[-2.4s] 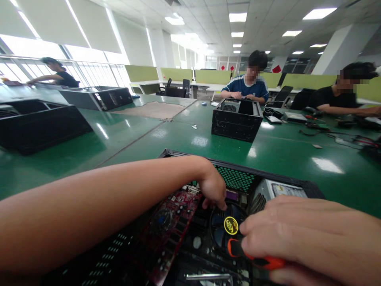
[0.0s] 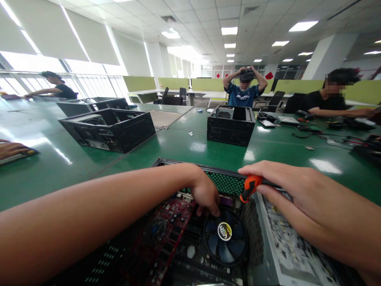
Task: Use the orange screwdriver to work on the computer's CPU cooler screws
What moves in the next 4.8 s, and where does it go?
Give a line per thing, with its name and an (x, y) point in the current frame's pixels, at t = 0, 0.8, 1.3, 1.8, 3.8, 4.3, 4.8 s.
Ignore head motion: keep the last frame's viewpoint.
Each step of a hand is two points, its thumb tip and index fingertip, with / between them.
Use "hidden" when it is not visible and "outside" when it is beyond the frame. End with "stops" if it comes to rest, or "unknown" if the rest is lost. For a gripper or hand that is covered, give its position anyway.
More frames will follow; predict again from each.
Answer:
orange and black screwdriver: (250, 187) (264, 188) (266, 215) (269, 248) hidden hidden (269, 189)
left hand: (210, 224)/(209, 216) (210, 225)/(207, 218) (212, 223)/(209, 217) (208, 224)/(207, 218) (214, 236)/(205, 223) (212, 230)/(206, 226) (217, 223)/(208, 218)
right hand: (259, 181)/(233, 178) (274, 193)/(252, 186) unknown

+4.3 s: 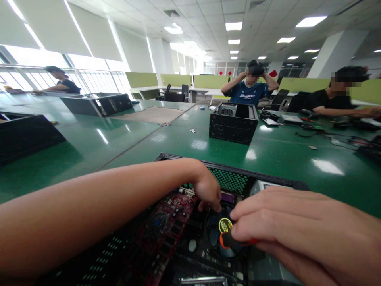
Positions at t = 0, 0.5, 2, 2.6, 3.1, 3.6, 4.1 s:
orange and black screwdriver: hidden (278, 182) (266, 187) (265, 183) (264, 186) (261, 185) (267, 219)
left hand: (216, 223)/(209, 220) (220, 216)/(212, 211) (217, 218)/(212, 210) (219, 218)/(213, 211) (217, 220)/(213, 211) (215, 219)/(212, 212) (214, 219)/(210, 212)

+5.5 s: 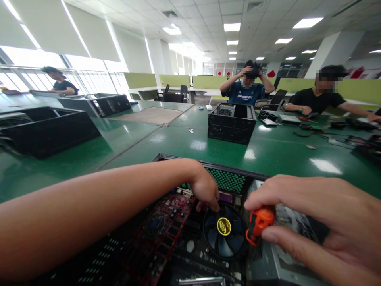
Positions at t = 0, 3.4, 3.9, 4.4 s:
orange and black screwdriver: (260, 222) hidden hidden (264, 185)
left hand: (212, 221)/(207, 212) (206, 226)/(201, 213) (204, 222)/(200, 214) (210, 217)/(207, 212)

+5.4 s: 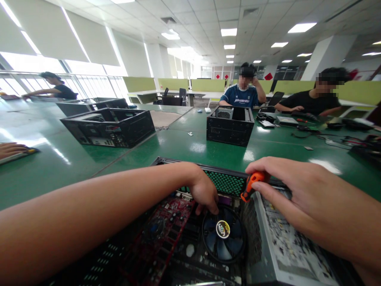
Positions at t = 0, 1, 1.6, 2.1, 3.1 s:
orange and black screwdriver: (253, 184) (252, 186) (251, 227) (256, 228) (251, 232)
left hand: (210, 224)/(206, 215) (217, 218)/(208, 216) (216, 213)/(206, 226) (218, 212)/(205, 216) (216, 214)/(204, 217)
right hand: (250, 188)/(244, 181) (261, 182)/(239, 182) (247, 220)/(239, 239) (246, 235)/(231, 221) (239, 233)/(225, 217)

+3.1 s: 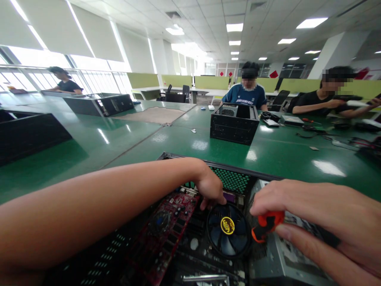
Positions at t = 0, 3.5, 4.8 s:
orange and black screwdriver: (268, 223) (270, 173) (264, 180)
right hand: (256, 224)/(240, 208) (274, 170)/(260, 172) (267, 178)/(250, 178)

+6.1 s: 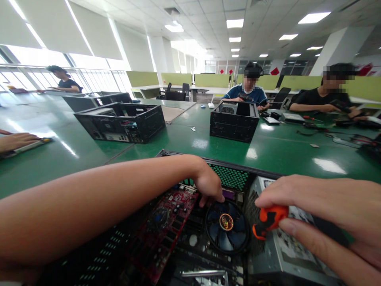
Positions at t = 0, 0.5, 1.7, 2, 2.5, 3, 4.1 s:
orange and black screwdriver: (270, 219) (263, 219) (241, 228) (235, 230) (234, 230) (236, 228) (269, 190)
left hand: (224, 204)/(212, 206) (222, 205)/(211, 207) (220, 208)/(209, 215) (219, 215)/(210, 217) (217, 211)/(210, 218) (216, 212)/(212, 220) (220, 206)/(211, 208)
right hand: (271, 213)/(256, 216) (264, 222)/(253, 213) unknown

